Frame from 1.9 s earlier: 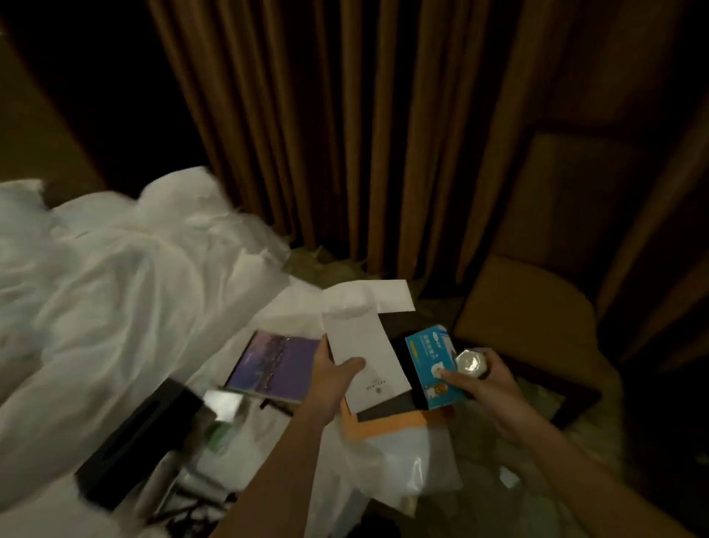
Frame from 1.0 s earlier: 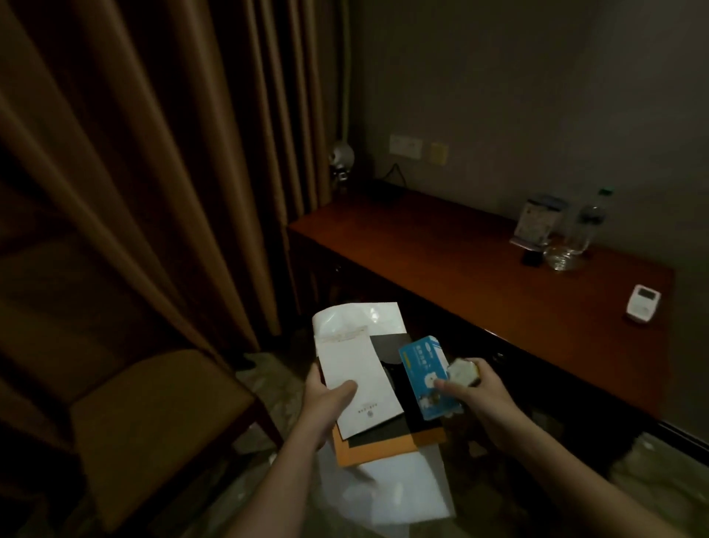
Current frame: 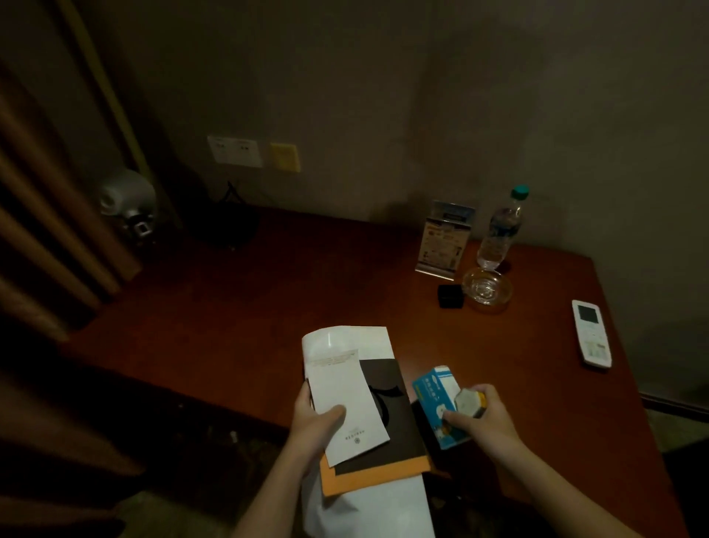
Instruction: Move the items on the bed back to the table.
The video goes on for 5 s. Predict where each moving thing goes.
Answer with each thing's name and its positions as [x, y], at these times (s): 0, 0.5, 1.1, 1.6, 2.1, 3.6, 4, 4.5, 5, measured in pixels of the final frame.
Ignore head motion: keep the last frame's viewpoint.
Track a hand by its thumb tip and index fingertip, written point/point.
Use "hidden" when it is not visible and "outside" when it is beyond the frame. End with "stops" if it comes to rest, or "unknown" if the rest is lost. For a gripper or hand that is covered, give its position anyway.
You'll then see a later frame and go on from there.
stack of white bags, orange folder and envelope: [363, 433] [351, 335] [351, 328] [347, 326] [347, 324] [216, 310] [159, 300] [144, 303] [146, 304]
blue and white box: [441, 407] [406, 298] [410, 282] stops
small jar with gold lid: [471, 402] [422, 298] [445, 321] stops
left hand: [347, 408]/[331, 378] [336, 335]/[325, 316] [334, 331]/[328, 317] [334, 328]/[327, 314] [326, 326]/[332, 324] [209, 313]/[211, 301] [157, 301]/[159, 293] [139, 287]/[146, 284] [145, 283]/[156, 282]
right hand: [443, 413]/[461, 392] [414, 311]/[420, 291] [428, 327]/[445, 316] [435, 329]/[450, 317] [344, 331]/[372, 320] [273, 332]/[280, 317] [212, 318]/[226, 303] [163, 340]/[184, 337] [162, 340]/[182, 340]

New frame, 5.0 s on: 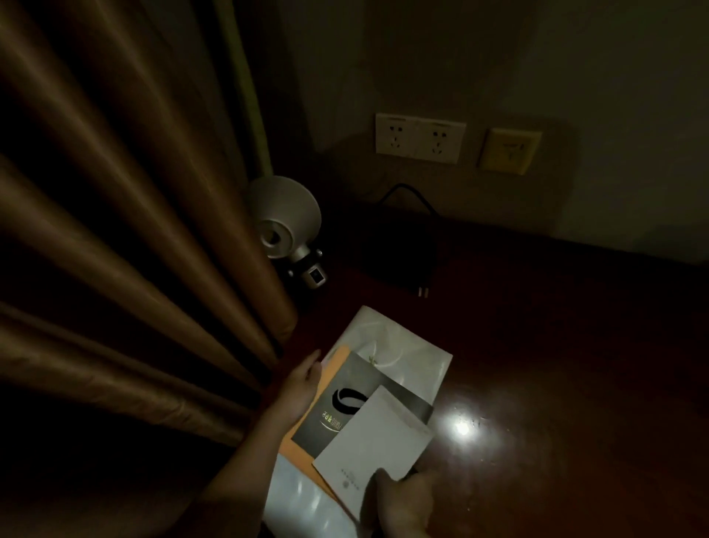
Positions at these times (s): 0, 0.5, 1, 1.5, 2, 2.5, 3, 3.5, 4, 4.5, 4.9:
stack of white bags, orange folder and envelope: [357, 422] [336, 417] [334, 421] [343, 440] [344, 453] [344, 453] hidden hidden hidden hidden hidden
left hand: [319, 359]/[323, 349] [287, 377]/[298, 376] [285, 380]/[295, 377] [314, 386]/[317, 377] [456, 454]/[454, 443] outside outside unknown
right hand: [380, 473]/[405, 470] [373, 434]/[383, 431] [370, 440]/[393, 436] [394, 425]/[403, 419] [558, 503]/[567, 497] outside unknown

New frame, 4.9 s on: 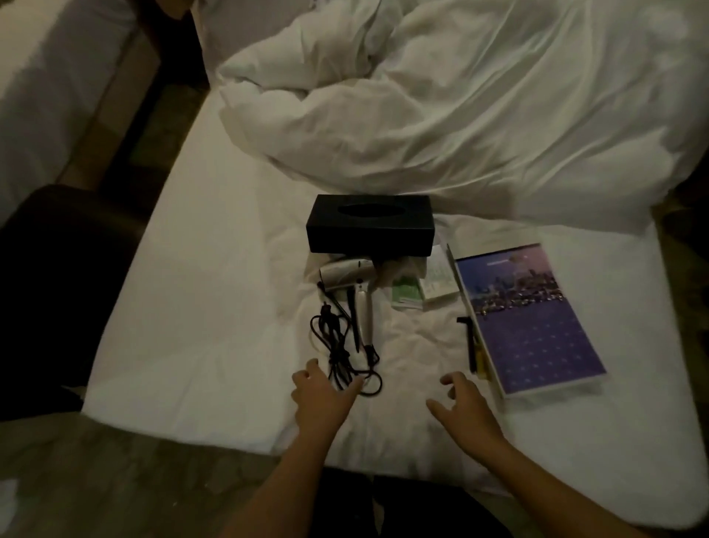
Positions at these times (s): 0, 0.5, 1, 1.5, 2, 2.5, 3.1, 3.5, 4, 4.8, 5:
silver hair dryer: [352, 283] [353, 282] [306, 284] [288, 282] [288, 281] [290, 280] [290, 281] [289, 281] [335, 274] outside outside
black pen: [352, 316] [352, 316] [352, 316] [328, 320] [366, 321] [437, 284] [433, 305] [435, 340] [443, 369] outside outside
flat white box with printed text: [436, 274] [436, 274] [436, 274] [436, 274] [436, 274] [433, 269] [397, 304] [403, 325] [406, 353] outside hidden
green and white sachets: [407, 292] [407, 292] [407, 292] [407, 292] [407, 292] [407, 292] [384, 304] [386, 314] [389, 334] outside outside
left hand: [362, 375]/[314, 360] [379, 325]/[329, 300] [313, 338]/[295, 316] [298, 330]/[280, 315] [300, 330]/[281, 313] [303, 330]/[282, 311] [303, 331]/[282, 311] [301, 333]/[280, 312] [320, 341]/[311, 308] outside outside
right hand: [426, 398]/[439, 380] [405, 356]/[418, 346] [393, 329]/[400, 315] [353, 293]/[340, 284] [371, 331]/[364, 315] [405, 289]/[449, 266] [395, 295]/[405, 295] [397, 323]/[402, 319] [401, 345]/[410, 338] outside unknown

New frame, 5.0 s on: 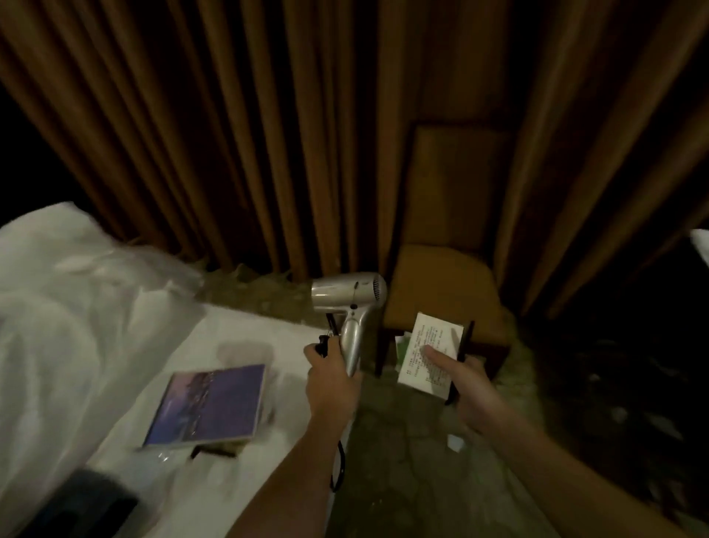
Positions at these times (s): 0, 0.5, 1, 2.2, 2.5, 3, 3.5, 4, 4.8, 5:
silver hair dryer: [351, 303] [616, 310] outside outside outside outside outside outside stops
black pen: [462, 356] outside outside outside outside outside outside outside outside outside
flat white box with printed text: [431, 355] outside outside outside outside outside outside outside outside outside
green and white sachets: [402, 349] [686, 381] outside outside outside outside outside outside outside outside
left hand: [357, 369]/[336, 340] [581, 363]/[575, 324] outside outside outside outside outside outside outside outside
right hand: [422, 351]/[423, 346] outside/[702, 408] outside outside outside outside outside outside outside outside

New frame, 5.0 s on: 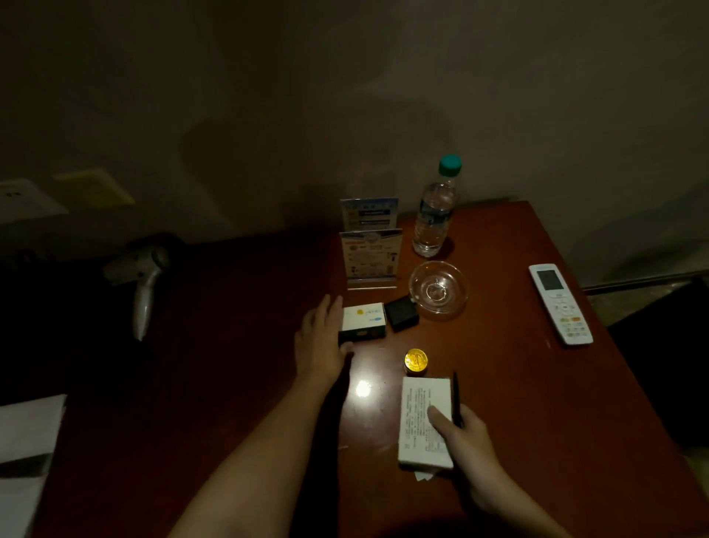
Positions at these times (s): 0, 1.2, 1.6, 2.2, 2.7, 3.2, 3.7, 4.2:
blue and white box: [359, 322] [313, 295] [354, 295] stops
black pen: [456, 404] [384, 364] [427, 392] [429, 433] [476, 372] [484, 331] [389, 386] outside
flat white box with printed text: [427, 423] [357, 313] stops
green and white sachets: [424, 475] [424, 475] [424, 475] [418, 453] [453, 389] [458, 349] stops
left hand: [346, 338]/[336, 294] [306, 310]/[288, 290] [343, 307]/[332, 271] [342, 387]/[333, 365] [340, 384]/[337, 364] [328, 393]/[324, 374] [248, 463]/[246, 441] outside
right hand: [429, 411]/[428, 404] [374, 356]/[362, 363] [412, 394]/[404, 390] [409, 445]/[428, 421] [458, 381]/[459, 374] [476, 347]/[486, 333] [383, 402]/[380, 390] outside

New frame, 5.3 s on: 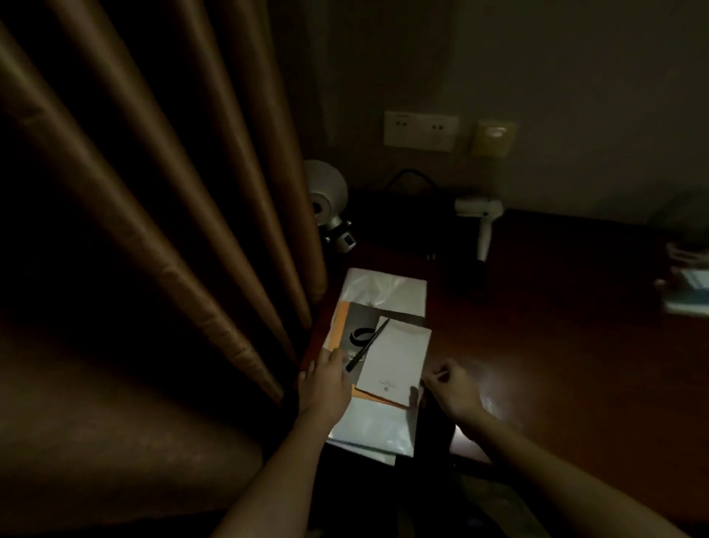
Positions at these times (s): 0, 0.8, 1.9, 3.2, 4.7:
left hand: [344, 365]/[346, 354] outside unknown
right hand: [424, 375]/[430, 376] outside unknown

